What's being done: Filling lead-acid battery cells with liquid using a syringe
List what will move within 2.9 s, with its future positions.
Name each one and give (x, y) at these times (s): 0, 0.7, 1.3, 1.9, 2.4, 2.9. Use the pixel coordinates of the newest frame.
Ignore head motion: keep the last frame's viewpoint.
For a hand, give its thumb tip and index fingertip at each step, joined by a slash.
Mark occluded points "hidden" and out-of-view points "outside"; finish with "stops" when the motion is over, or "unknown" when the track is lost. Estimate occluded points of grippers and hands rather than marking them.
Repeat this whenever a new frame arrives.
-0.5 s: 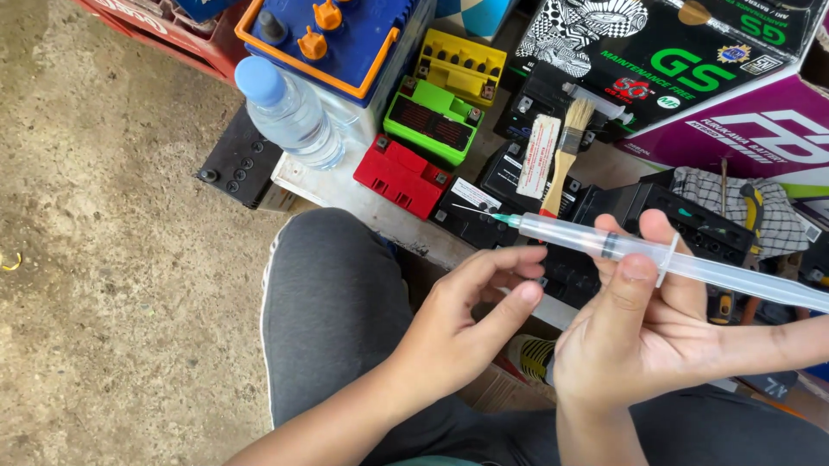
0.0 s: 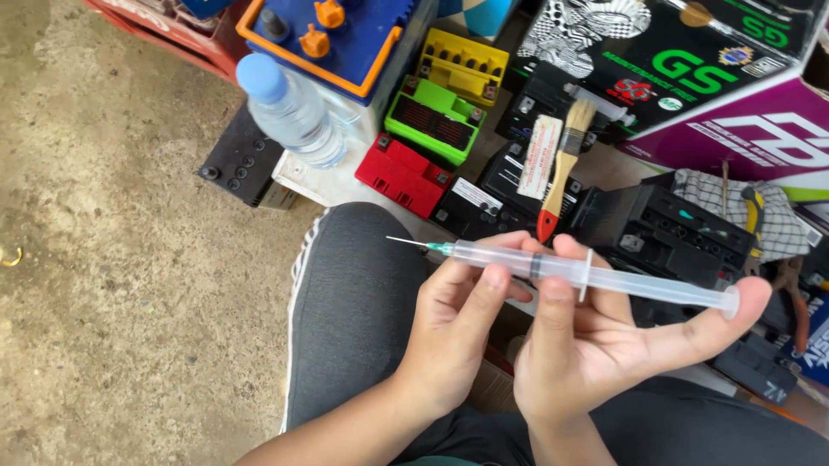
clear plastic syringe with green needle hub: (576, 272) (438, 281) (288, 268) (221, 230) (203, 157) (173, 133)
left hand: (503, 272)/(523, 239) (335, 340)/(337, 306) (247, 292)/(244, 275) (197, 240)/(187, 224) (217, 104)/(217, 96) (280, 94)/(273, 93)
right hand: (565, 270)/(734, 301) (408, 282)/(436, 252) (281, 273)/(289, 256) (209, 228)/(204, 216) (197, 156)/(183, 147) (163, 135)/(148, 125)

